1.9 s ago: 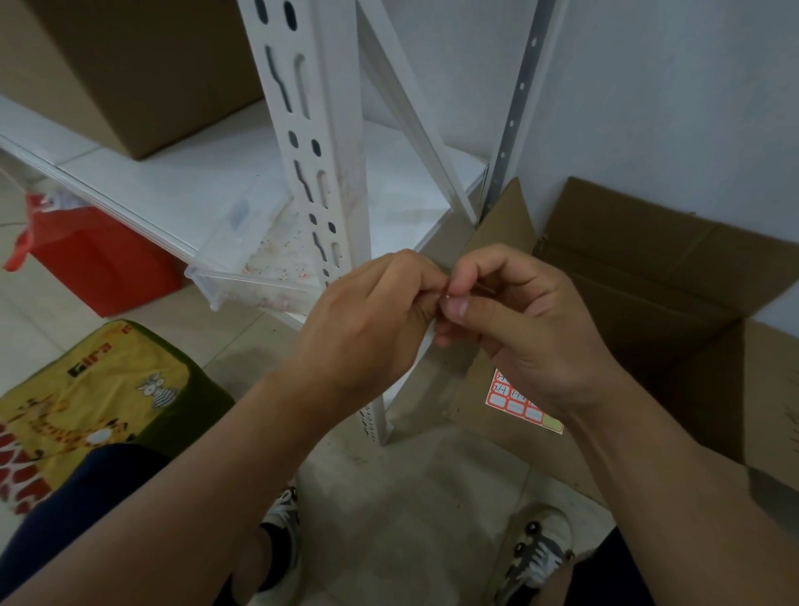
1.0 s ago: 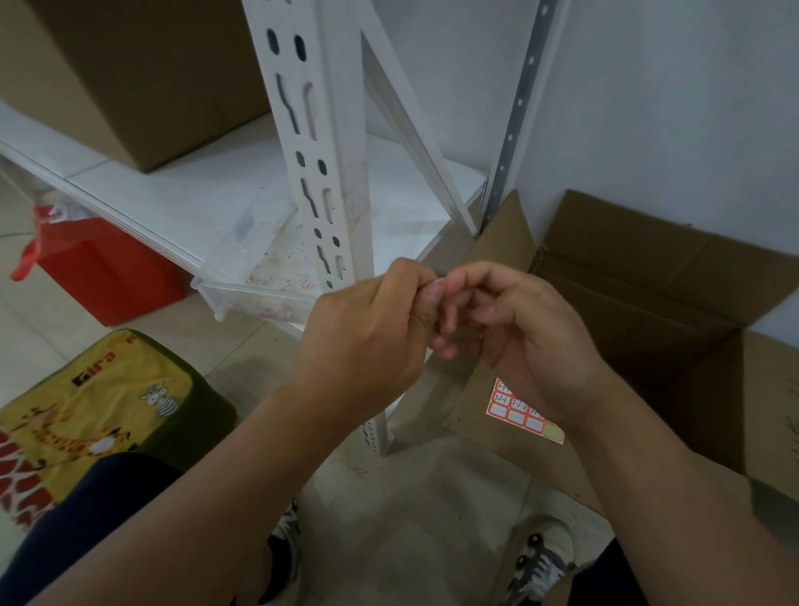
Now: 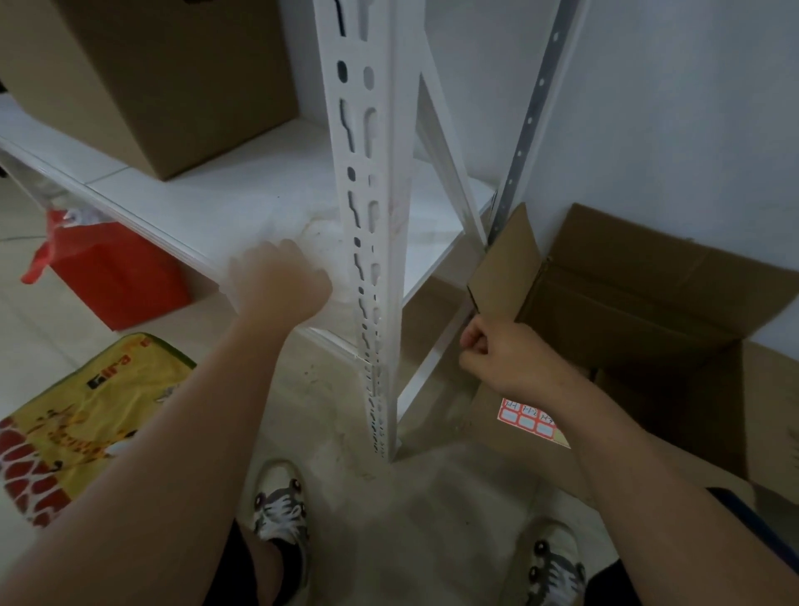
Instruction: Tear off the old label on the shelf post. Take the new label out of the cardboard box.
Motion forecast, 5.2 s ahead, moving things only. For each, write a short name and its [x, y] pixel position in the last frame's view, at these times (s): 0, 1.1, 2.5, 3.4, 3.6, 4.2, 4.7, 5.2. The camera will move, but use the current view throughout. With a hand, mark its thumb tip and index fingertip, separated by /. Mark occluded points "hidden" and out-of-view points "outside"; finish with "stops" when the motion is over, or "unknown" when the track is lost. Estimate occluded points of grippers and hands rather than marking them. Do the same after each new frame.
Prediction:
yellow sheet of red-bordered labels: [529, 419] [569, 408] [678, 353] [674, 378] [671, 382] [674, 391] [656, 388] [670, 358]
small red-bordered label marked 5-3-1: hidden hidden hidden [629, 325] [614, 326] [620, 345] [610, 351] [622, 322]
left hand: [315, 268]/[289, 263] [524, 397]/[516, 386] [627, 330]/[618, 318] [605, 336]/[623, 338] [598, 330]/[616, 336] [609, 319]/[612, 362] [604, 327]/[606, 358] [604, 326]/[620, 323]
right hand: [461, 352]/[463, 348] [602, 351]/[609, 369] [654, 344]/[644, 351] [623, 330]/[625, 314] [616, 329]/[625, 325] [612, 348]/[616, 337] [605, 353]/[609, 339] [634, 327]/[622, 318]

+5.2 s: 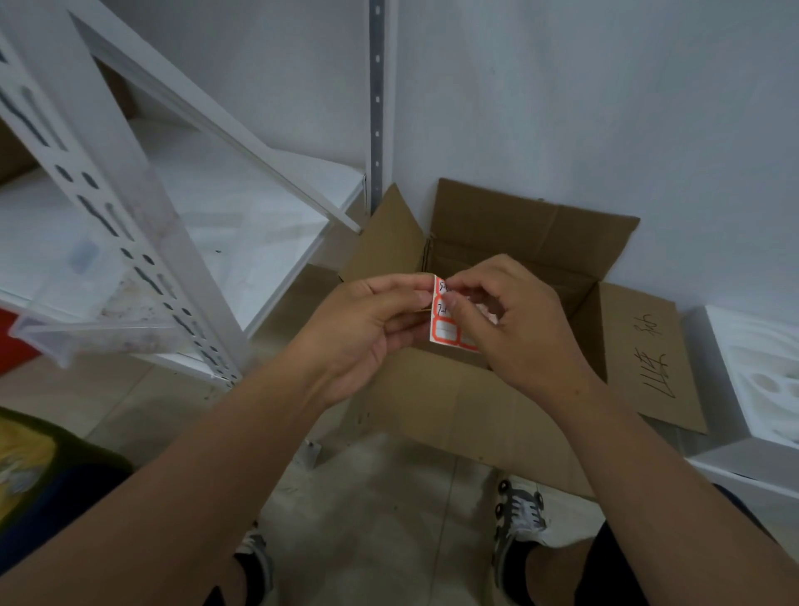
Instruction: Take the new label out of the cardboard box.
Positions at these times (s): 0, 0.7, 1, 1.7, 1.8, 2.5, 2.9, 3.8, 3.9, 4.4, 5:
yellow sheet of red-bordered labels: [449, 321] [436, 337] [436, 339] [432, 343] [431, 343] [431, 346] [431, 345] [448, 327] [434, 334] [454, 361] [457, 366]
small red-bordered label marked 5-3-1: [442, 290] [446, 311] [448, 313] [444, 318] [443, 316] [447, 316] hidden hidden hidden hidden [432, 288]
left hand: [426, 297]/[443, 291] [441, 308]/[436, 279] [442, 309]/[443, 282] [442, 309]/[441, 284] [437, 309]/[440, 283] [443, 313]/[444, 287] [440, 308]/[443, 286] [430, 280]/[438, 291] [428, 281]/[439, 291] [423, 297]/[434, 284] [420, 282]/[415, 273]
right hand: [449, 294]/[444, 286] [453, 299]/[438, 311] [452, 304]/[439, 312] [446, 309]/[435, 310] [447, 309]/[435, 310] [456, 307]/[436, 311] [448, 304]/[434, 304] [448, 296]/[441, 289] [439, 303]/[430, 295] [449, 292]/[439, 267] [444, 302]/[442, 312]

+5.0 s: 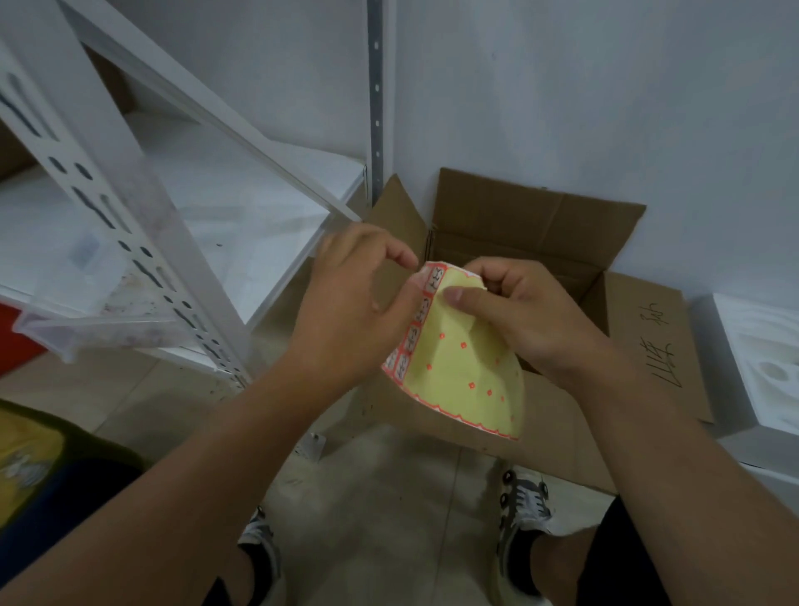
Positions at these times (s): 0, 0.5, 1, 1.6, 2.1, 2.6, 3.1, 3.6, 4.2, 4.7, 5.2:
yellow sheet of red-bordered labels: [459, 356] [448, 351] [444, 359] [447, 370] [443, 375] [439, 371] [454, 371] [456, 385] [448, 382] stops
small red-bordered label marked 5-3-1: [433, 277] hidden hidden hidden [434, 297] [424, 280] [401, 263] [392, 270] [388, 275] [387, 254] [406, 269]
left hand: [421, 272]/[416, 263] [442, 287]/[453, 263] [436, 293]/[450, 287] [439, 299]/[448, 295] [432, 290]/[434, 302] [409, 273]/[413, 286] [384, 262]/[398, 269] [379, 277]/[395, 271] [382, 276]/[380, 256] [374, 258]/[374, 250] [387, 258]/[391, 241]
right hand: [446, 292]/[443, 302] [449, 283]/[438, 291] [451, 290]/[438, 304] [450, 297]/[439, 313] [446, 301]/[438, 314] [457, 303]/[445, 317] [437, 311]/[422, 309] [454, 342]/[454, 340] [439, 264]/[433, 286] [392, 262]/[392, 265] [398, 272]/[409, 269]

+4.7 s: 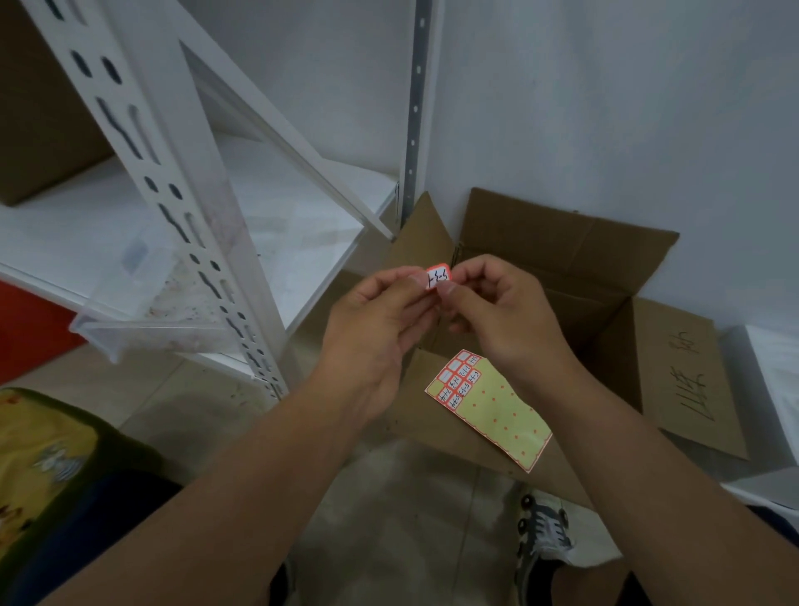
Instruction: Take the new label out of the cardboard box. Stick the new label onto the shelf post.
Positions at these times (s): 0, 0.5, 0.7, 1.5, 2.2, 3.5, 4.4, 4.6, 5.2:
small red-bordered label marked 5-3-1: [437, 276] [456, 292] [447, 305] [429, 266] [411, 244] [278, 216] [273, 214] [267, 222] [238, 224]
left hand: [424, 279]/[426, 271] [439, 280]/[445, 264] [445, 292]/[454, 278] [410, 269]/[412, 257] [394, 254]/[385, 239] [276, 220]/[280, 227] [199, 222]/[139, 209] [239, 217]/[166, 174] [175, 218]/[169, 186]
right hand: [442, 283]/[441, 286] [448, 294]/[459, 292] [441, 307]/[443, 297] [445, 279]/[435, 285] [433, 249]/[438, 219] [304, 221]/[323, 174] [288, 215]/[309, 166] [275, 221]/[299, 168] [252, 226]/[270, 169]

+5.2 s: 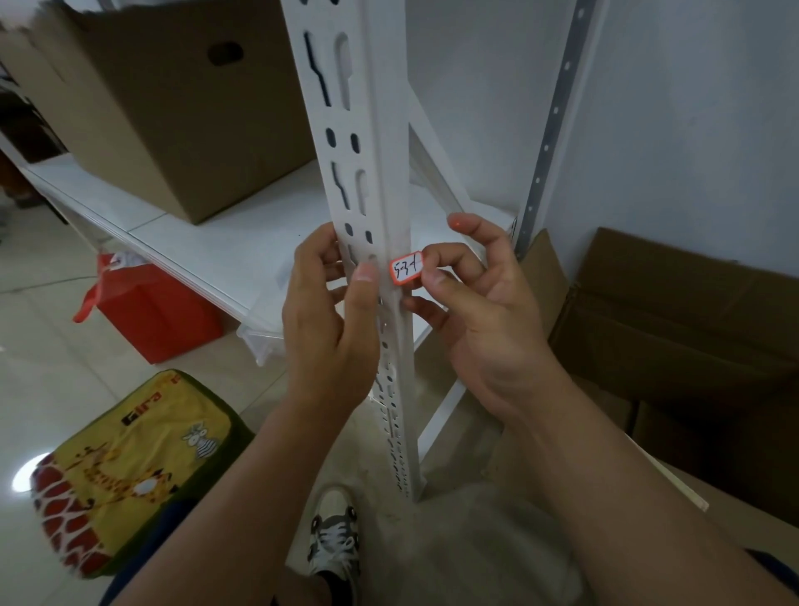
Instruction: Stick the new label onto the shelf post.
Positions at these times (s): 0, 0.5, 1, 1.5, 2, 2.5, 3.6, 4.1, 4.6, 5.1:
left hand: [363, 260]/[355, 231] [402, 258]/[349, 226] [400, 257]/[349, 229] [403, 255]/[345, 231] [417, 249]/[348, 222] [418, 244]/[350, 218] [415, 245]/[354, 219] [398, 261]/[353, 217] [426, 251]/[352, 224] [417, 242]/[350, 219]
right hand: [420, 270]/[442, 218] [418, 263]/[442, 215] [414, 262]/[441, 217] [413, 255]/[445, 215] [443, 259]/[466, 222] [473, 280]/[485, 244] [465, 289]/[473, 257] [457, 293]/[464, 260] [473, 296]/[473, 264] [473, 294]/[473, 266]

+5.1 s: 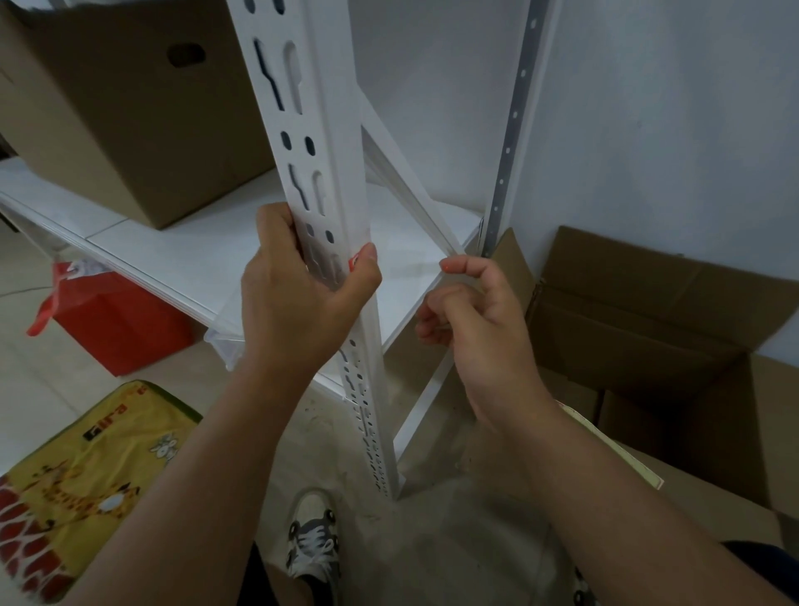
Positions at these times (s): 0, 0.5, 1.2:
left hand: [377, 240]/[312, 219] [377, 243]/[308, 217] [376, 242]/[281, 150]

